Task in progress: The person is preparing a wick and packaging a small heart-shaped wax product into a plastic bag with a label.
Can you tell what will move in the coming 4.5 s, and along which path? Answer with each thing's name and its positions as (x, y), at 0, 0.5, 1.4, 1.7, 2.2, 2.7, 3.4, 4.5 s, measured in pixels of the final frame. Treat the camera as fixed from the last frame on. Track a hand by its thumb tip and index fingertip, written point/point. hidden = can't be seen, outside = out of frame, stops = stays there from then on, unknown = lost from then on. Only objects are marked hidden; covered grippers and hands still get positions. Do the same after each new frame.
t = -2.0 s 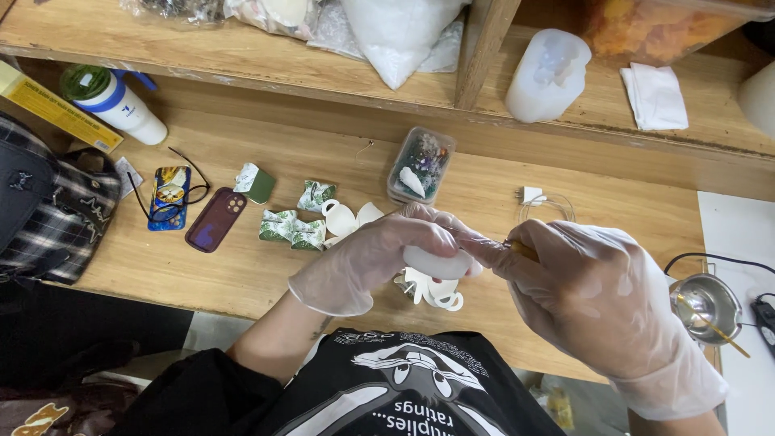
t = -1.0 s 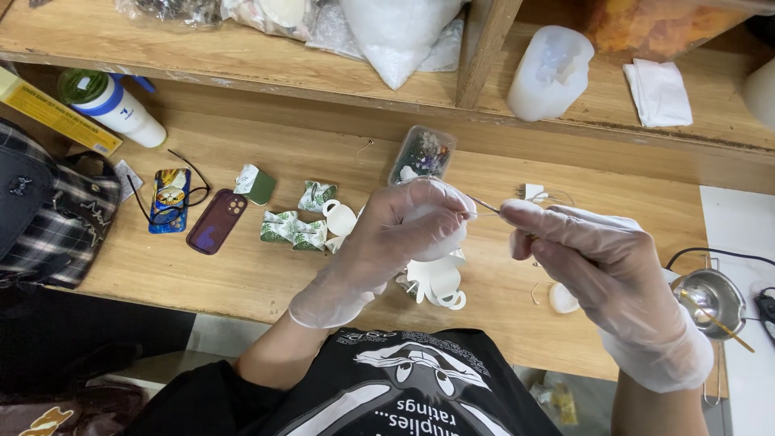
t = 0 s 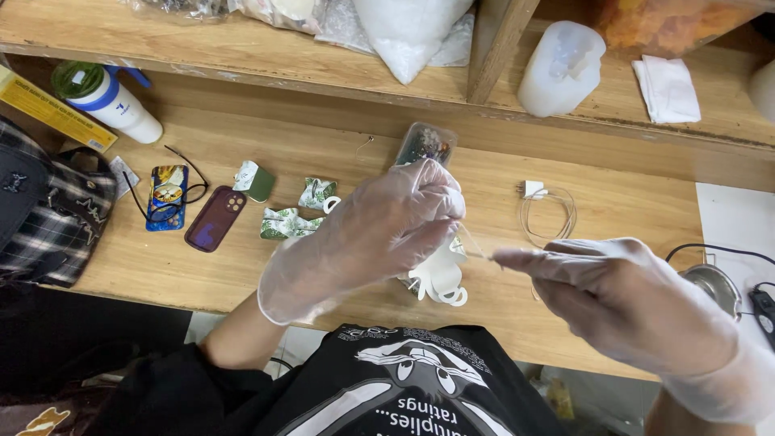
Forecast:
white molded wax candle with wick: (443, 237) hidden hidden hidden (460, 228) (451, 238) (456, 247) (462, 238)
metal awl with wooden handle: (496, 259) (496, 190) (503, 199) (522, 272) (507, 199) (530, 238) (529, 246) (514, 221)
left hand: (455, 229)/(454, 213) (458, 206)/(457, 188) (461, 201)/(471, 171) (481, 274)/(486, 252) (476, 226)/(482, 211) (467, 199)/(477, 214) (477, 217)/(479, 221) (477, 277)/(491, 205)
right hand: (544, 282)/(516, 250) (532, 224)/(508, 186) (535, 229)/(513, 193) (555, 272)/(517, 266) (534, 236)/(515, 196) (542, 246)/(493, 216) (498, 242)/(507, 229) (524, 230)/(516, 224)

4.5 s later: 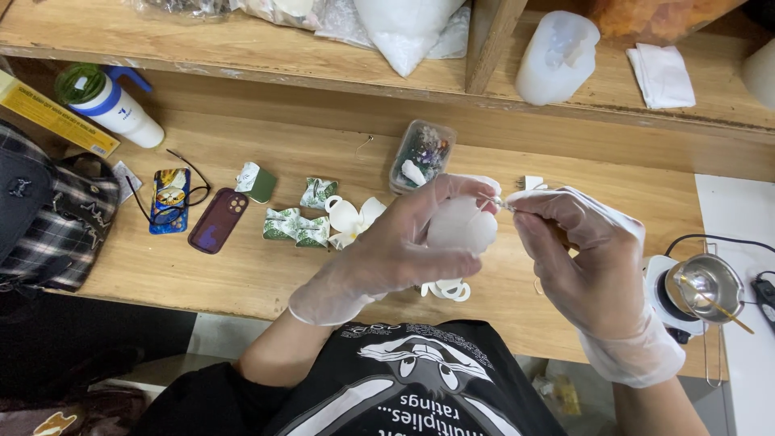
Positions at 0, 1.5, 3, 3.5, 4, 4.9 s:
white molded wax candle with wick: (461, 228) (466, 240) (463, 246) (465, 241) stops
metal awl with wooden handle: (513, 210) (507, 217) (510, 223) (503, 216) (501, 212) (491, 212)
left hand: (478, 265)/(490, 195) (469, 209)/(486, 222) (472, 218)/(484, 218) (465, 204)/(479, 216) (467, 205)/(478, 206) (467, 199)/(482, 211)
right hand: (523, 218)/(515, 212) (507, 225)/(516, 204) (502, 226)/(499, 213) (505, 226)/(511, 215) (518, 215)/(507, 197) (509, 219)/(494, 204)

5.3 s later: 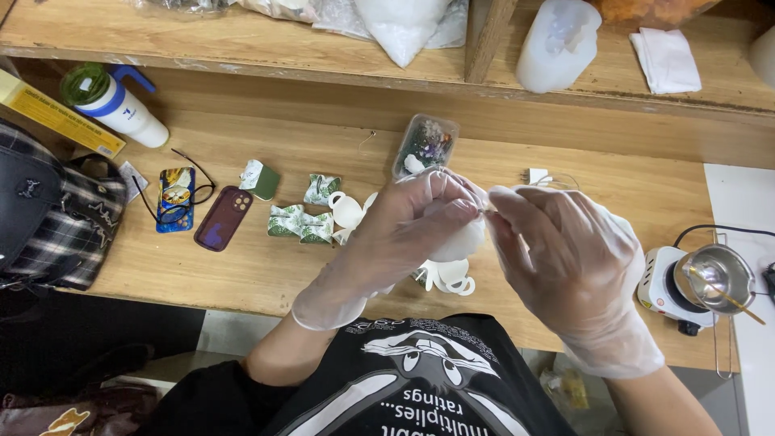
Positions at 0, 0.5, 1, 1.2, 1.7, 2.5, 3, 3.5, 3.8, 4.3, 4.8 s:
white molded wax candle with wick: (458, 239) (461, 241) (464, 241) (465, 241) (469, 234) (462, 234) (465, 243) (466, 244) (467, 243) (465, 240) (469, 226)
metal awl with wooden handle: (490, 212) (493, 217) (496, 220) (505, 221) (497, 212) (500, 215) (506, 216) (513, 218) (517, 219) (518, 224) (508, 217)
left hand: (471, 208)/(480, 210) (475, 216)/(472, 203) (476, 218)/(476, 208) (478, 218)/(478, 211) (475, 214)/(482, 208) (480, 222)/(485, 210) (484, 226)/(492, 212) (485, 229)/(494, 214) (483, 228)/(494, 216) (489, 232)/(498, 211) (488, 248)/(490, 199)
right hand: (499, 215)/(498, 198) (500, 226)/(502, 214) (494, 226)/(507, 224) (495, 223)/(505, 218) (505, 219)/(513, 212) (507, 221)/(510, 205) (502, 226)/(503, 216) (501, 224)/(502, 217) (518, 209)/(514, 201) (507, 220)/(514, 218) (518, 216)/(521, 206)

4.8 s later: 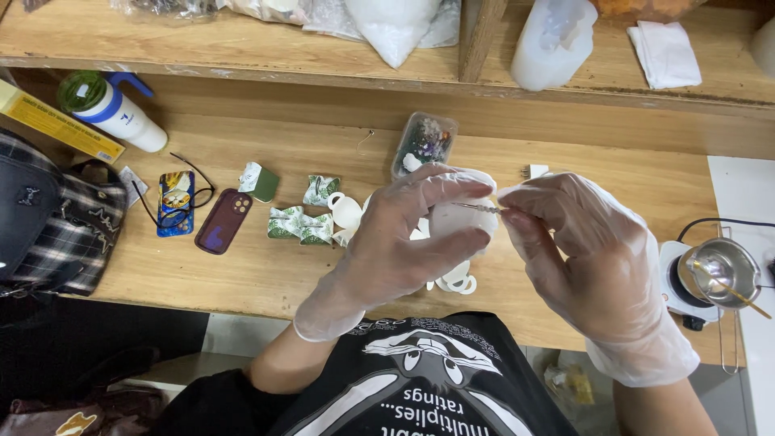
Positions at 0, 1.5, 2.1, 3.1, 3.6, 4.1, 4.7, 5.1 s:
white molded wax candle with wick: (464, 222) (469, 202) (492, 246) (482, 228) (581, 168) (696, 189) (655, 206) (658, 206)
metal awl with wooden handle: (503, 212) (532, 246) (556, 263) (601, 268) (633, 273) (719, 276) (696, 285) (683, 291)
left hand: (483, 243)/(484, 194) (487, 233)/(478, 172) (485, 244)/(490, 230) (478, 255)/(490, 184) (562, 185)/(581, 161) (671, 207)/(681, 191) (627, 200)/(709, 177) (635, 207)/(643, 187)
right hand: (513, 211)/(516, 200) (507, 217)/(493, 203) (522, 242)/(501, 237) (591, 234)/(568, 259) (583, 245)/(608, 208) (681, 238)/(689, 205) (637, 247)/(694, 227) (637, 245)/(658, 214)

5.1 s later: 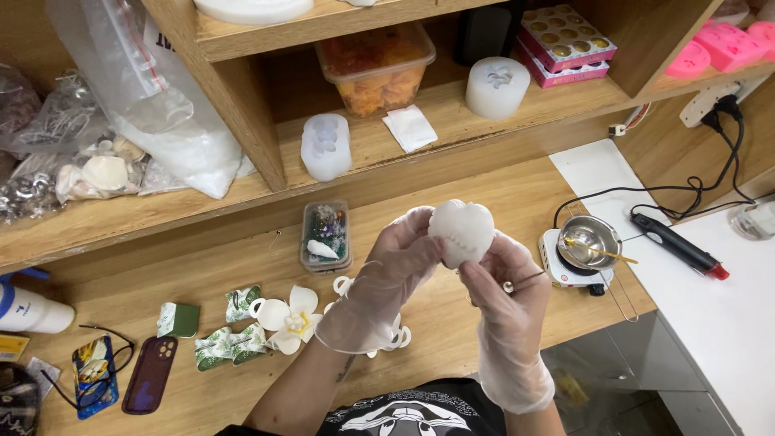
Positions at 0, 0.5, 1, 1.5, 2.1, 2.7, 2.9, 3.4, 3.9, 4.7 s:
white molded wax candle with wick: (461, 231) (440, 260) (411, 308) (450, 279) (565, 100) (540, 101) (541, 99) (535, 92) stops
metal awl with wooden handle: (511, 286) (502, 294) (478, 347) (517, 317) (618, 112) (575, 110) (577, 115) (550, 160) (524, 203) (470, 272)
round white silicone mold: (496, 87) (496, 87) (496, 87) (496, 87) (496, 87) (492, 79) (481, 71) stops
left hand: (439, 241)/(452, 220) (439, 271)/(445, 247) (415, 322)/(420, 302) (448, 300)/(455, 270) (516, 111)/(511, 69) (511, 95)/(467, 42) (499, 92)/(457, 37) (481, 127)/(465, 99) (347, 153)/(293, 118) (361, 209)/(334, 182)
right hand: (465, 265)/(473, 235) (461, 278)/(460, 269) (439, 320)/(445, 309) (478, 291)/(477, 290) (591, 98)/(573, 120) (562, 98)/(544, 131) (563, 102)/(545, 133) (574, 112)/(569, 123) (500, 196)/(490, 215) (478, 291)/(467, 276)

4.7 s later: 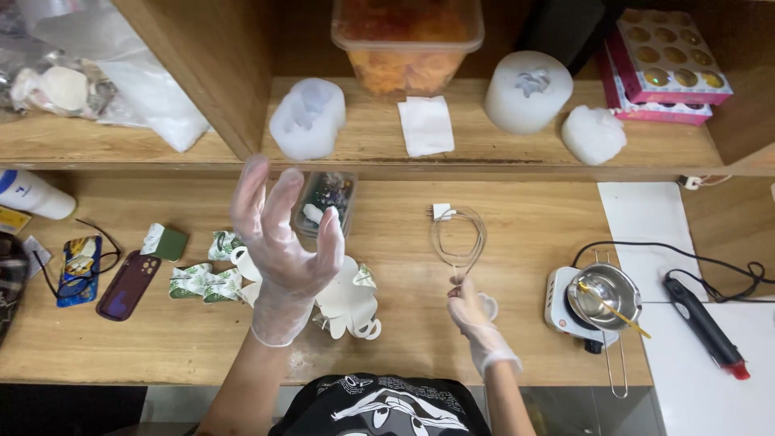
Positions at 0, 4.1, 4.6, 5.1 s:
left hand: (329, 208)/(294, 176) outside outside outside

